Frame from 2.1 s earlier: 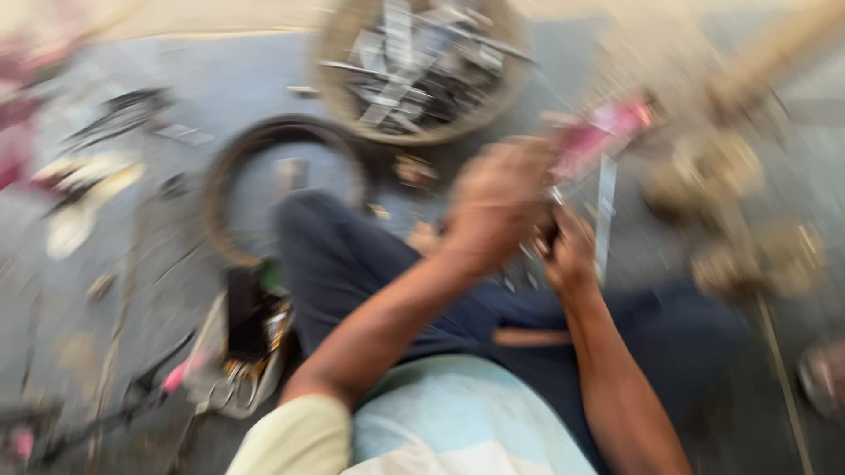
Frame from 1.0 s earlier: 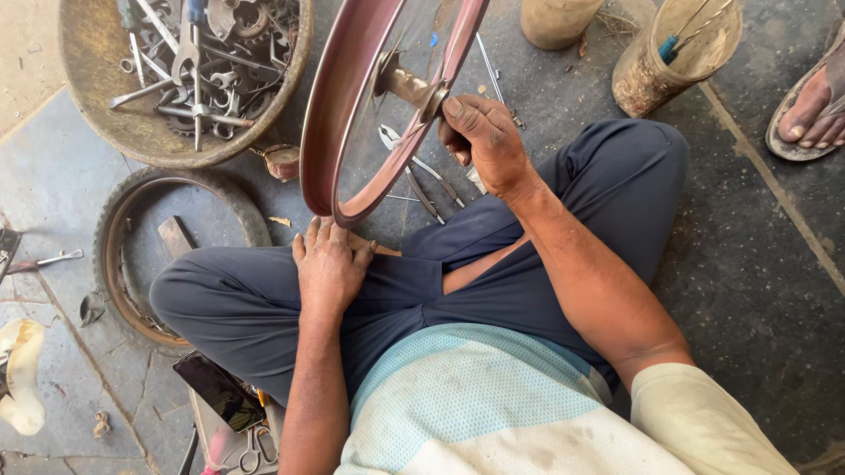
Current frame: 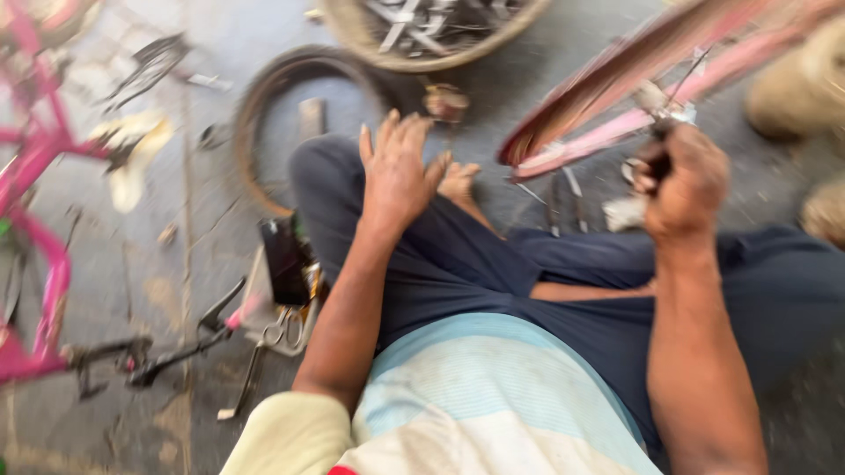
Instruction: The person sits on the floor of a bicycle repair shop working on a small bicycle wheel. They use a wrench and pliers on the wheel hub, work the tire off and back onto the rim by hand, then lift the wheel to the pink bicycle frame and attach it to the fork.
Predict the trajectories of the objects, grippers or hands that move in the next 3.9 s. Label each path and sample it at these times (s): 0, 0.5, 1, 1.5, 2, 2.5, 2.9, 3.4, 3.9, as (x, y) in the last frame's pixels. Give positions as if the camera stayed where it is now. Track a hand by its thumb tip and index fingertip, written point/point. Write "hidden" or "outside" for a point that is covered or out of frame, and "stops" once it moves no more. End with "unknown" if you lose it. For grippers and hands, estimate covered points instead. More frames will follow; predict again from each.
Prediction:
pink spoked wheel rim: (654, 82) (649, 55) (644, 56) (626, 82) (599, 94) (680, 87) (588, 79) (573, 70) (559, 94)
worn black bicycle tire: (314, 132) (314, 132) (301, 119) (215, 59) (177, 34) (502, 33) (564, 63) (557, 71) (549, 99)
left hand: (443, 157)/(422, 120) (297, 142)/(299, 132) (347, 165)/(358, 162) (220, 140)/(180, 119) (77, 171)/(94, 153) (360, 57)/(392, 49) (430, 61)/(459, 64) (452, 59)/(455, 39) (450, 59)/(456, 71)
right hand: (685, 126)/(661, 142) (688, 104)/(662, 126) (678, 108)/(650, 131) (642, 129)/(620, 144) (626, 135)/(600, 155) (696, 133)/(663, 158) (628, 113)/(607, 135) (596, 93)/(598, 121) (602, 91)/(607, 121)

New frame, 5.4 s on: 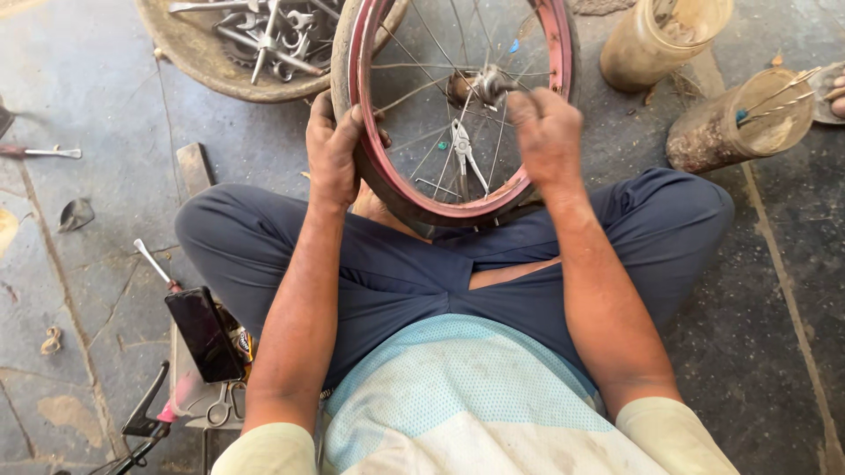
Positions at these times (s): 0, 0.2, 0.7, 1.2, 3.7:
pink spoked wheel rim: (465, 87) (453, 84) (450, 77) (448, 88) (470, 140)
worn black bicycle tire: (456, 86) (447, 92) (443, 87) (445, 94) (486, 132)
left hand: (357, 108)/(352, 90) (348, 98)/(348, 96) (341, 89)/(349, 94) (325, 105)/(348, 114) (442, 120)/(454, 41)
right hand: (518, 90)/(531, 113) (571, 94)/(575, 111) (531, 114)/(568, 116) (536, 117)/(576, 115) (659, 202)/(753, 142)

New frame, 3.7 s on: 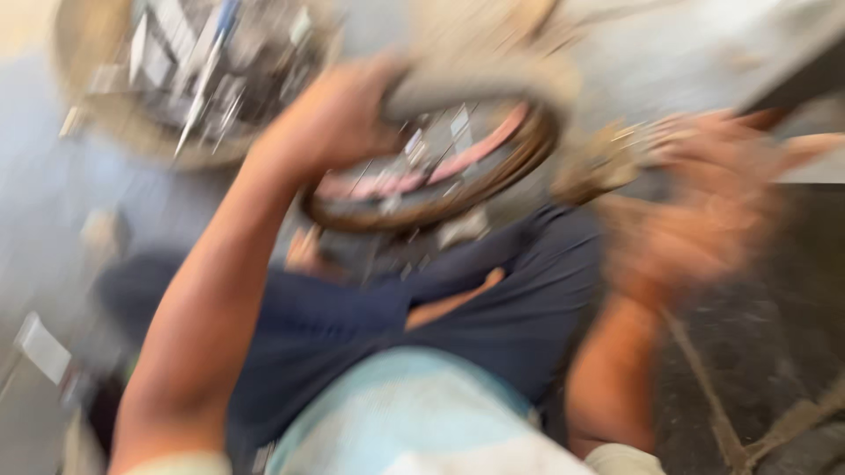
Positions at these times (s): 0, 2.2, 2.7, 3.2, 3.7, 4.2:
pink spoked wheel rim: (420, 156) (449, 201) (450, 196) (452, 194) (450, 186) (448, 182)
worn black bicycle tire: (433, 148) hidden (476, 197) (471, 193) (460, 181) (453, 175)
right hand: (582, 179)/(638, 126) (471, 182)/(477, 185) (475, 173)/(476, 177) (474, 170)/(470, 191) (473, 173)/(474, 194) (460, 175)/(463, 192)

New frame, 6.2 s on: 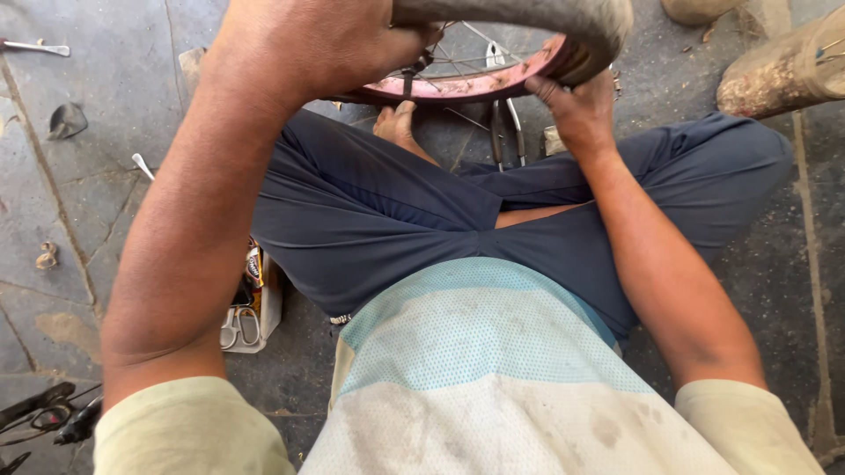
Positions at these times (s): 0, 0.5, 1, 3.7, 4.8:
pink spoked wheel rim: (429, 40) (432, 23) (464, 30) outside outside
worn black bicycle tire: (449, 26) (445, 11) (452, 2) outside outside
red-handled flat screwdriver: (145, 169) (145, 169) (145, 169) (145, 169) (101, 132)
right hand: (526, 83)/(545, 57) (555, 49)/outside (565, 18)/outside unknown

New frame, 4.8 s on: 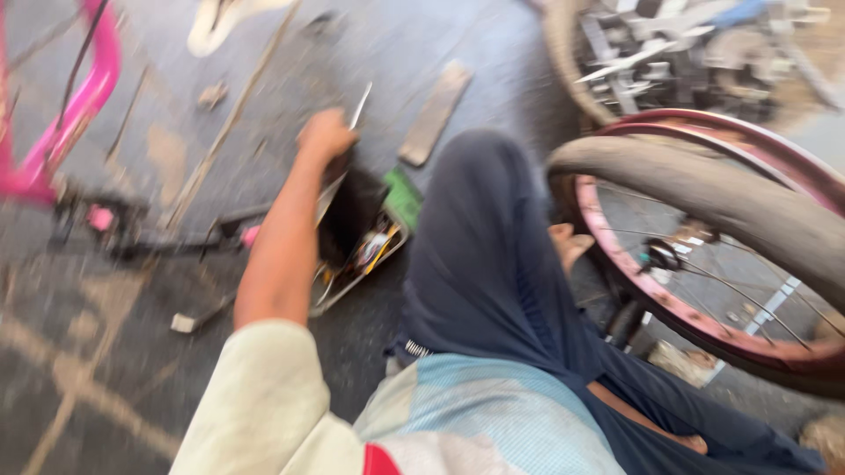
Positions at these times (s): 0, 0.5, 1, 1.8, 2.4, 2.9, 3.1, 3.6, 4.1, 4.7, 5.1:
pink spoked wheel rim: (706, 237) (765, 334) (757, 322) (750, 311) (764, 376) (760, 393) (754, 408) (732, 396) (733, 376) (737, 371) (742, 363)
worn black bicycle tire: (726, 251) (789, 336) (785, 323) (781, 310) (788, 378) (779, 403) (772, 419) (752, 402) (760, 379) (761, 380) (767, 365)
red-handled flat screwdriver: (354, 121) outside (824, 356) (786, 390) (776, 410) (726, 449) outside (673, 441) (749, 443) (710, 408) (755, 435)
left hand: (358, 133)/(345, 124) (726, 231)/(703, 211) unknown
right hand: (793, 226)/(803, 207) (836, 356)/outside unknown

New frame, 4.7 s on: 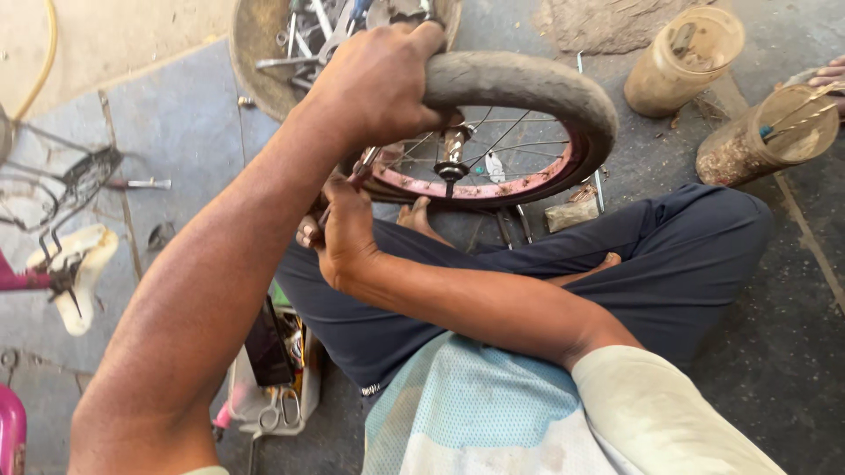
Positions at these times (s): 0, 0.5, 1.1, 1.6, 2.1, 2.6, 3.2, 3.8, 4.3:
pink spoked wheel rim: (462, 139) (465, 131) (470, 126) (475, 132) (474, 138) (464, 137) (427, 119) (405, 121) (464, 127)
worn black bicycle tire: (478, 129) (476, 118) (483, 113) (490, 118) (496, 131) (481, 128) (437, 112) (406, 116) (476, 114)
red-handled flat screwdriver: (360, 172) (460, 162) (467, 166) (468, 150) (388, 170) (380, 172) (333, 152) (384, 134) (424, 207)
left hand: (457, 123)/(431, 57) (463, 114)/(431, 41) (478, 90)/(454, 35) (486, 95)/(470, 40) (479, 99)/(476, 50) (465, 98)/(454, 49) (423, 79)/(410, 46) (389, 75)/(372, 42) (516, 64)/(487, 30)
right hand: (321, 171)/(319, 186) (452, 194)/(456, 203) (456, 195)/(447, 194) (453, 174)/(442, 171) (353, 181)/(350, 199) (335, 196)/(336, 218) (280, 189)/(288, 196) (387, 183)/(392, 159) (419, 230)/(419, 221)

